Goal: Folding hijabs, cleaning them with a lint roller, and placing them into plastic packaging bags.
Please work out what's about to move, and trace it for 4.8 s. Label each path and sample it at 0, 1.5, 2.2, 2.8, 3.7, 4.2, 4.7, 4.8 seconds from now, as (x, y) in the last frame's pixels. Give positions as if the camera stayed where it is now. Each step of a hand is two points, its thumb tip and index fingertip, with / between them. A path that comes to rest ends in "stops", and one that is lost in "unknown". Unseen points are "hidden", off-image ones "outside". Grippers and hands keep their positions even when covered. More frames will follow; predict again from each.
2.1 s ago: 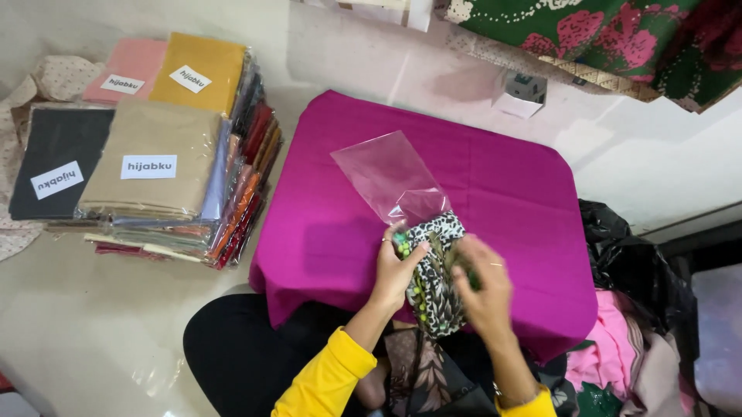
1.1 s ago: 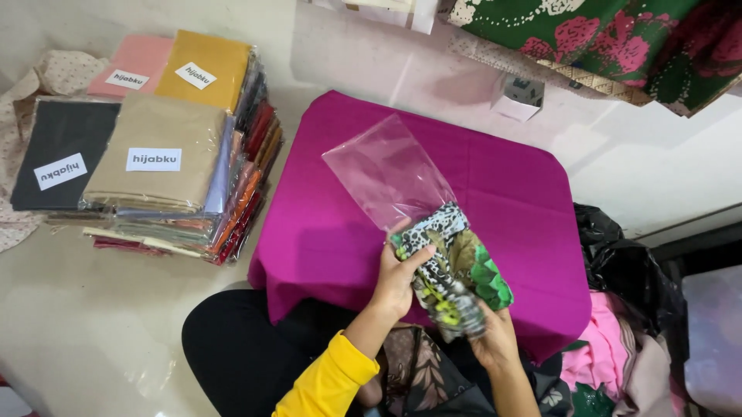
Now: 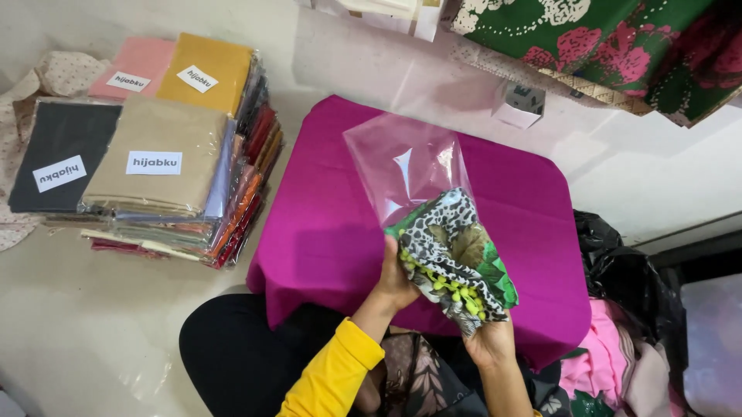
leopard and green floral hijab: (453, 257) (441, 228) (425, 224) (420, 228) (418, 229) (413, 230) (404, 227) (400, 227)
clear plastic packaging bag: (408, 180) (428, 212) (418, 217) (416, 228) (418, 229) (411, 228) (401, 227) (397, 227)
left hand: (379, 225)/(432, 219) (451, 251)/(435, 232) (445, 245)/(412, 220) (426, 279)/(442, 251) (427, 281)/(429, 276) (424, 284)/(427, 279) (427, 276)/(429, 272) (426, 278)/(429, 275)
right hand: (478, 295)/(486, 284) (461, 265)/(467, 252) (433, 263)/(445, 247) (454, 291)/(455, 277) (430, 286)/(427, 263) (419, 273)/(417, 237) (397, 242)/(396, 207) (386, 243)/(388, 209)

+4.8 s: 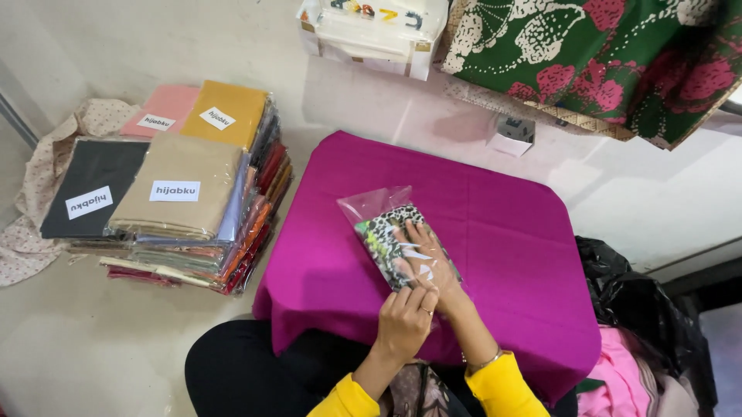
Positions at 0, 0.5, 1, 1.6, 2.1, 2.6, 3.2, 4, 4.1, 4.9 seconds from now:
leopard and green floral hijab: (406, 248) (399, 248) (396, 247) (397, 237) (399, 234) (394, 235) (391, 235) (392, 234) (392, 234) (403, 243)
clear plastic packaging bag: (402, 248) (399, 250) (397, 248) (405, 251) (404, 253) (399, 254) (396, 252) (399, 253) (399, 253) (408, 263)
left hand: (430, 296)/(433, 293) (453, 259)/(448, 259) (465, 265)/(463, 272) (455, 276)/(449, 277) (390, 307)/(393, 288) (393, 310)/(397, 291) (395, 313)/(400, 293) (388, 331)/(392, 261) (388, 328)/(391, 261) (390, 299)/(408, 284)
right hand: (392, 264)/(394, 232) (379, 283)/(382, 240) (378, 276)/(380, 236) (372, 240)/(385, 207) (385, 237)/(383, 213) (393, 243)/(376, 219) (362, 246)/(357, 221) (372, 237)/(370, 214) (375, 238)/(374, 218) (409, 344)/(416, 299)

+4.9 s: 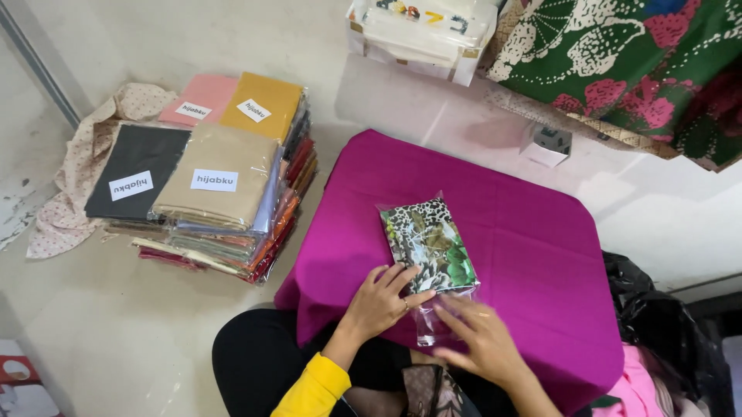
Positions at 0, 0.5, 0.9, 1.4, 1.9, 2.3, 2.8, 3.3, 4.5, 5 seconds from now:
leopard and green floral hijab: (428, 246) (437, 270) (400, 263) (437, 273) (432, 273) (434, 273) (413, 265) (412, 259) stops
clear plastic packaging bag: (432, 266) (444, 259) (421, 252) (456, 276) (449, 275) (448, 275) (426, 272) stops
white hijabku label card: hidden hidden hidden hidden hidden hidden hidden hidden (555, 145) (531, 234)
left hand: (413, 301)/(432, 287) (411, 223)/(428, 213) (448, 197)/(445, 194) (447, 258)/(444, 226) (436, 264)/(435, 233) (435, 265)/(438, 235) (451, 281)/(450, 247) (449, 280)/(449, 249) (448, 279)/(448, 247) (474, 331)/(471, 285)
right hand: (431, 347)/(439, 303) (502, 270)/(506, 263) (505, 267)/(495, 267) (534, 290)/(541, 273) (439, 270)/(438, 242) (443, 279)/(445, 248) (558, 154)/(556, 142) (532, 152)/(536, 147) (567, 143)/(569, 142) (542, 235)/(541, 227)

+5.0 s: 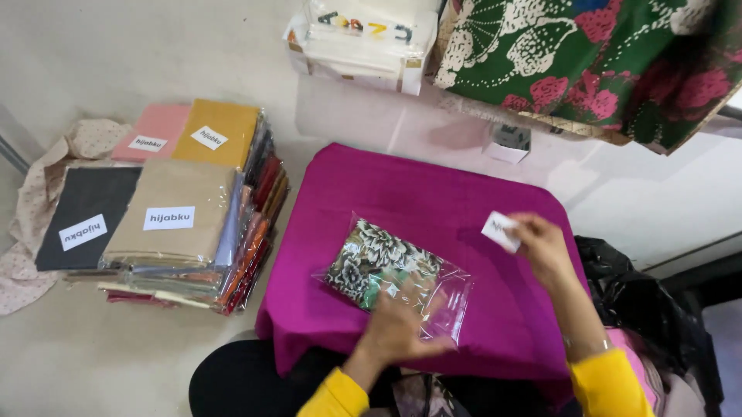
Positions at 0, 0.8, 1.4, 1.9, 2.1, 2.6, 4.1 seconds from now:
leopard and green floral hijab: (383, 272) (384, 275) (395, 293) stops
clear plastic packaging bag: (397, 279) (398, 283) (410, 302) stops
white hijabku label card: (502, 232) (464, 316) (428, 303) (419, 299) (407, 288) stops
left hand: (451, 340)/(444, 294) (459, 333)/(457, 332) (474, 370)/(473, 364) stops
right hand: (512, 232)/(511, 224) (468, 326)/(463, 308) (440, 312)/(439, 287) (434, 322)/(432, 298) (426, 316)/(422, 288) (429, 312)/(425, 287) (434, 314)/(427, 289)

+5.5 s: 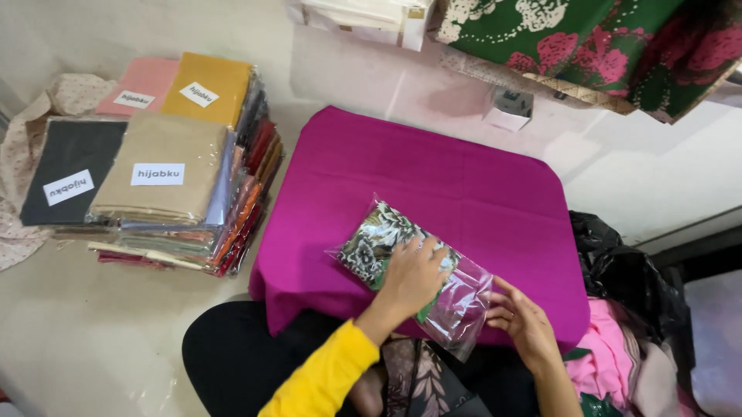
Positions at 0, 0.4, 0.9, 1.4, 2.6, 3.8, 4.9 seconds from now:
leopard and green floral hijab: (397, 259) (397, 260) (441, 218) (404, 239) (412, 233) (132, 182) (144, 177)
clear plastic packaging bag: (414, 275) (414, 269) (456, 204) (415, 224) (412, 231) (132, 182) (144, 177)
white hijabku label card: hidden hidden (421, 232) (392, 253) (399, 246) (134, 156) (133, 154)
left hand: (448, 269)/(447, 248) (457, 267)/(451, 256) (439, 184)/(430, 179) (385, 172)/(394, 182) (396, 231)/(389, 202) (155, 137)/(119, 117) (201, 165)/(174, 137)
right hand: (514, 292)/(494, 278) (500, 302)/(493, 291) (485, 235)/(498, 213) (489, 212)/(471, 215) (461, 239)/(457, 217) (465, 258)/(465, 242) (466, 252)/(462, 243)

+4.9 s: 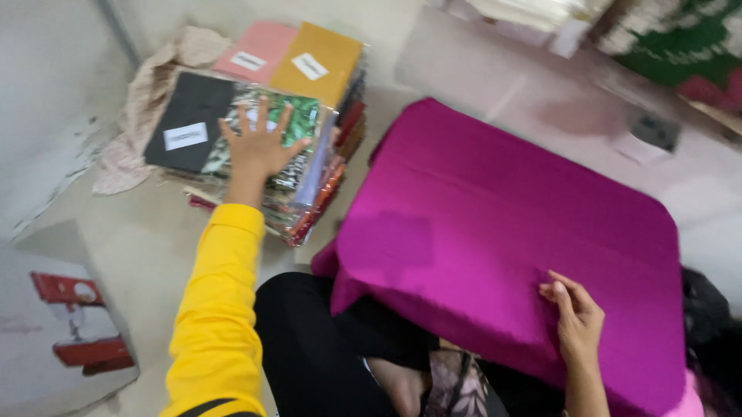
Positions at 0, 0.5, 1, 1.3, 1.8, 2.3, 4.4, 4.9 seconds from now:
leopard and green floral hijab: (264, 145) (312, 144) stops
clear plastic packaging bag: (264, 145) (312, 144) stops
white hijabku label card: (260, 122) (294, 122) stops
dark hijab with mauve flowers: (464, 387) (464, 387) outside (492, 399) (496, 368) (499, 389) (568, 392) (736, 143)
left hand: (307, 140)/(287, 108) (309, 107)/(287, 101) outside/(508, 375) (494, 339)/(511, 351) (415, 270)/(427, 272) (459, 405)/(479, 319) (434, 245)/(445, 235) outside
right hand: (558, 288)/(554, 276) outside/(509, 393) outside outside/(503, 404) (633, 400)/(618, 386) outside/(608, 401) unknown

